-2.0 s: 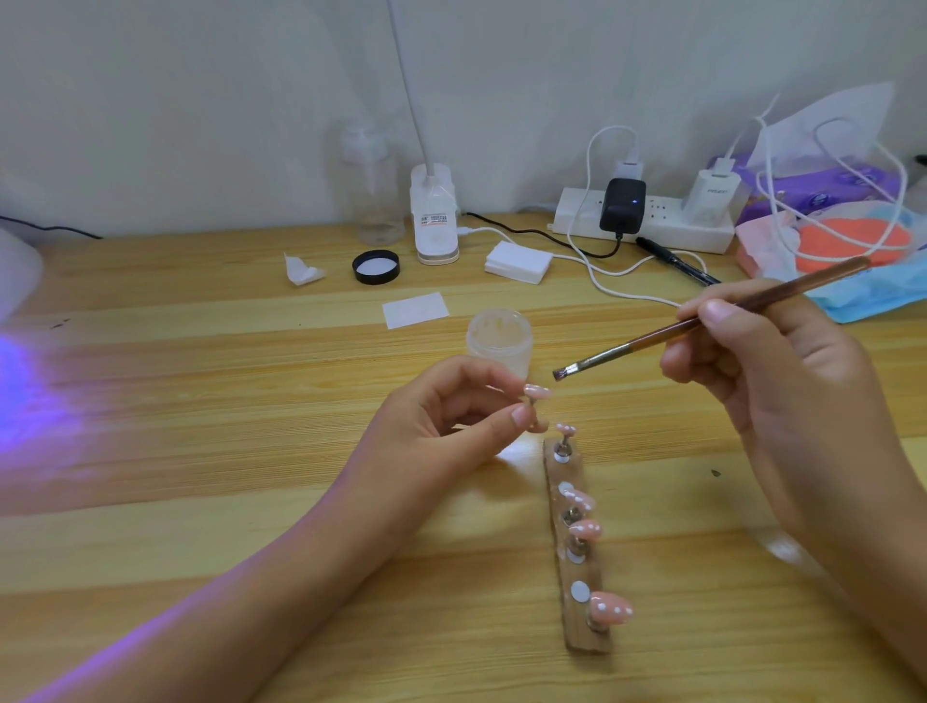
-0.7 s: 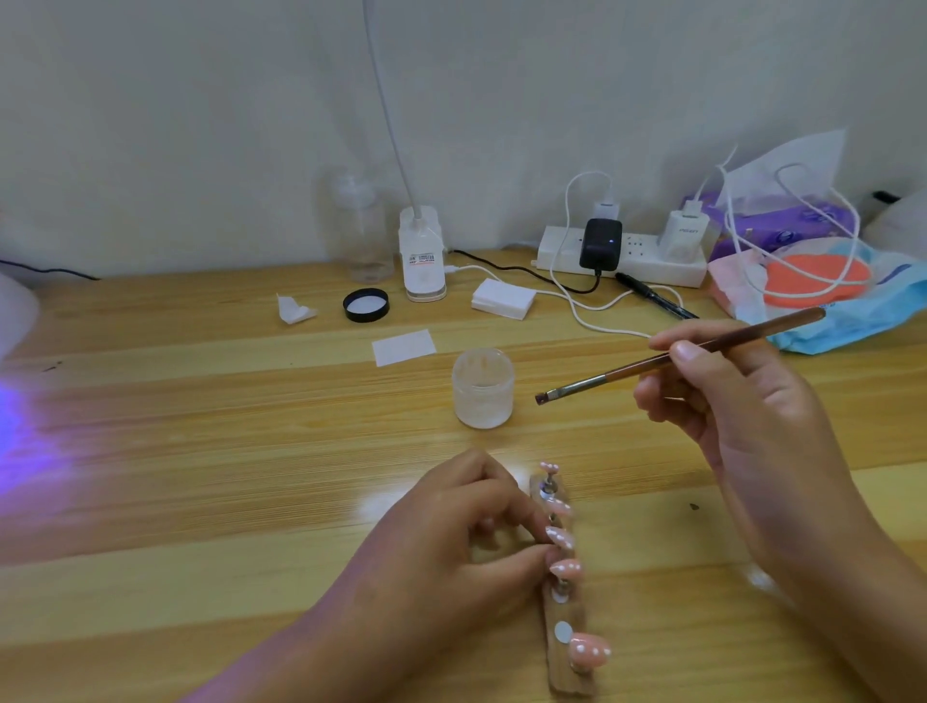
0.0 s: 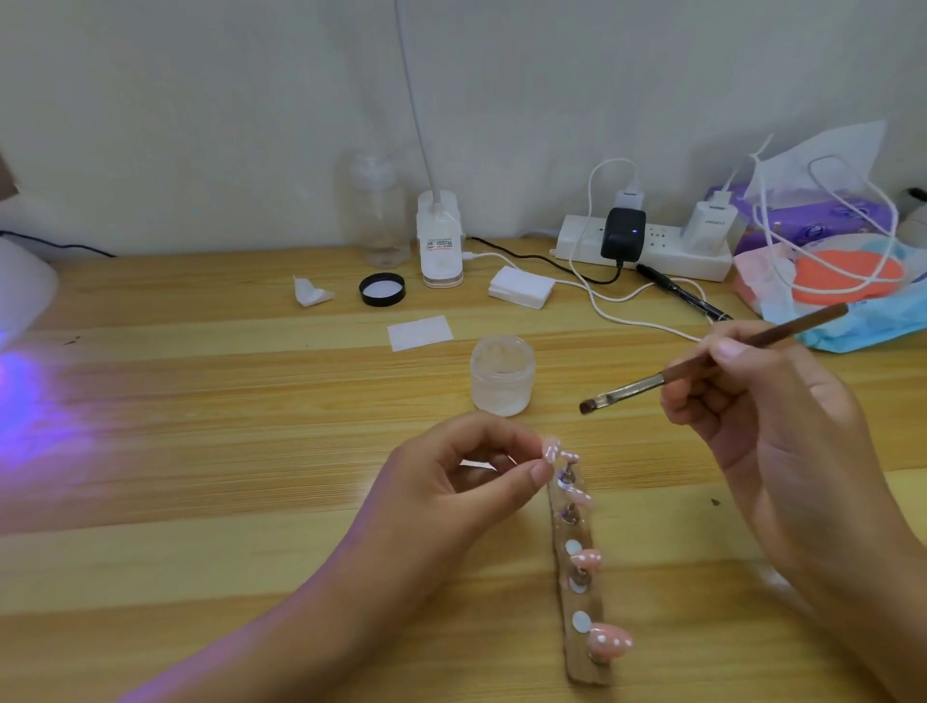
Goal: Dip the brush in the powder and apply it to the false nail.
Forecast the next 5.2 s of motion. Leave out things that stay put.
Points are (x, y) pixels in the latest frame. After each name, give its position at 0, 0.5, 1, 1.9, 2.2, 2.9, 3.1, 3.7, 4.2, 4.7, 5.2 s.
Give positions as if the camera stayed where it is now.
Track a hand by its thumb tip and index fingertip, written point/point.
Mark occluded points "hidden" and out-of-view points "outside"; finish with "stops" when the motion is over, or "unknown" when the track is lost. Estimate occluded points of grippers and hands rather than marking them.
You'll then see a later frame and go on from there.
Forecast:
brown-handled nail brush: (714, 358) (687, 376) (715, 366) (708, 368) (717, 365) (703, 371) (720, 359) (716, 361) (728, 351) (724, 353) (737, 354)
pink dotted false nail on peg: (552, 452) (552, 451) (554, 453) (560, 462) (560, 464) (547, 449) (544, 441) (572, 522) (577, 521) stops
pink dotted false nail on peg: (585, 561) (585, 561) (585, 561) (585, 561) (585, 561) (585, 561) (585, 561) (585, 561) (585, 561) (597, 553) (473, 370)
wooden nail holder strip: (578, 574) (578, 574) (578, 574) (578, 574) (578, 574) (578, 574) (578, 574) (578, 574) (578, 574) (584, 556) (580, 556)
left hand: (563, 474)/(552, 457) (550, 469)/(554, 454) (550, 468)/(556, 456) (554, 479)/(558, 474) (552, 481)/(556, 475) (543, 469)/(547, 467) (548, 466)/(544, 455) (589, 549)/(575, 534) (575, 546)/(569, 532) (606, 580)/(605, 565) (488, 406)/(479, 397)
right hand: (719, 348)/(702, 346) (689, 371)/(670, 365) (674, 365)/(681, 359) (699, 365)/(686, 365) (690, 366)/(688, 360) (685, 366)/(676, 363) (691, 355)/(688, 352) (695, 356)/(688, 354) (706, 348)/(692, 338) (689, 349)/(683, 344) (700, 356)/(676, 339)

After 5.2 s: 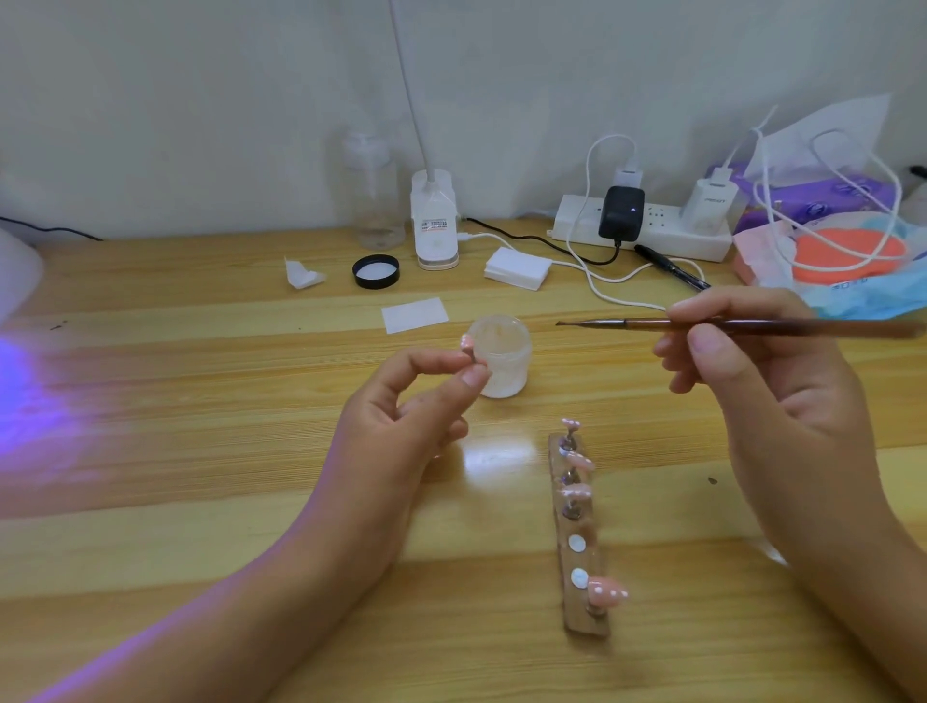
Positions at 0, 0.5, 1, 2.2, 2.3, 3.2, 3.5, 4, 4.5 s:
brown-handled nail brush: (739, 326) (689, 359) (649, 369) (687, 349) (687, 351) (739, 335) (718, 341) (634, 372) (638, 361)
small frosted jar: (500, 355) (506, 354) (533, 363) (502, 357) stops
pink dotted false nail on peg: (468, 345) (453, 344) (487, 358) (542, 425) (541, 428) (539, 423) (535, 416) (594, 533) (603, 539)
left hand: (483, 382)/(474, 374) (472, 350)/(483, 352) (496, 383)/(511, 385) (538, 446)/(537, 444) (538, 448)/(537, 447) (532, 447)/(532, 447) (531, 445)/(530, 443) (590, 541)/(581, 535) (589, 550)/(585, 540)
right hand: (701, 329)/(676, 312) (660, 364)/(624, 340) (617, 377)/(583, 362) (681, 324)/(663, 350) (689, 327)/(663, 349) (733, 326)/(695, 336) (693, 336)/(675, 344) (620, 395)/(600, 346) (627, 386)/(602, 333)

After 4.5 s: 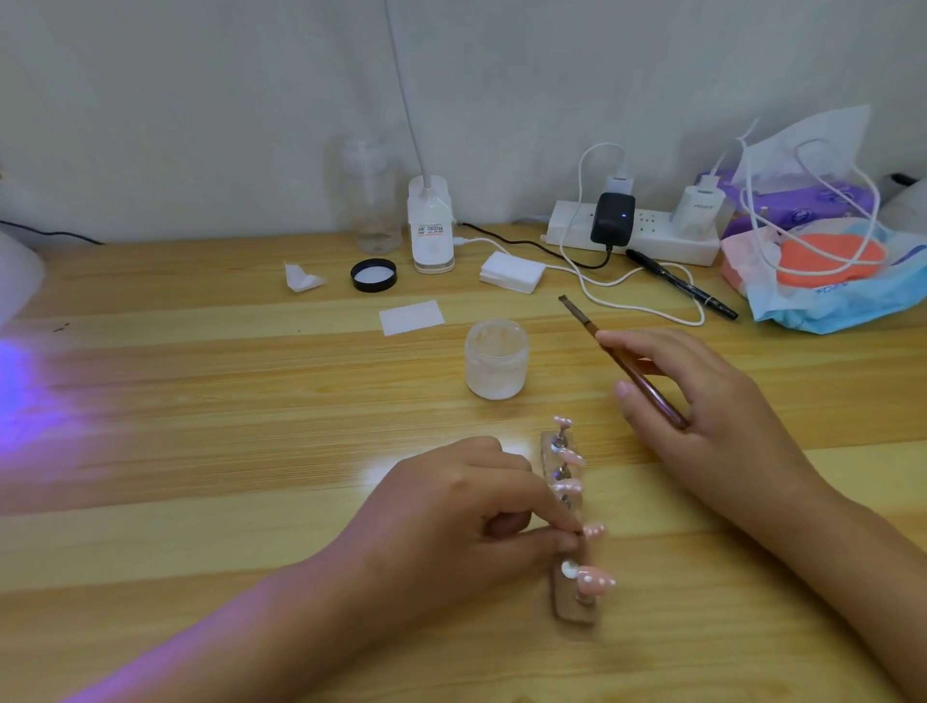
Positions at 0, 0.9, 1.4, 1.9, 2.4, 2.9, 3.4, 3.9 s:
brown-handled nail brush: (626, 362) (722, 309) (717, 318) (689, 338) (681, 349) (694, 355) (696, 338) (600, 368)
large pink dotted false nail on peg: (595, 581) (602, 582) (585, 506) (543, 434) (549, 441) (531, 428) (559, 488) (570, 556)
left hand: (577, 543)/(574, 534) (597, 599)/(611, 570) (583, 510)/(582, 507) (535, 456)/(537, 445) (537, 460)/(538, 457) (529, 451)/(521, 451) (556, 492)/(555, 488) (566, 568)/(545, 568)
right hand: (616, 386)/(592, 335) (700, 308)/(688, 302) (732, 293)/(717, 300) (706, 318)/(688, 327) (671, 320)/(676, 332) (713, 360)/(692, 342) (660, 342)/(638, 317) (581, 409)/(557, 372)

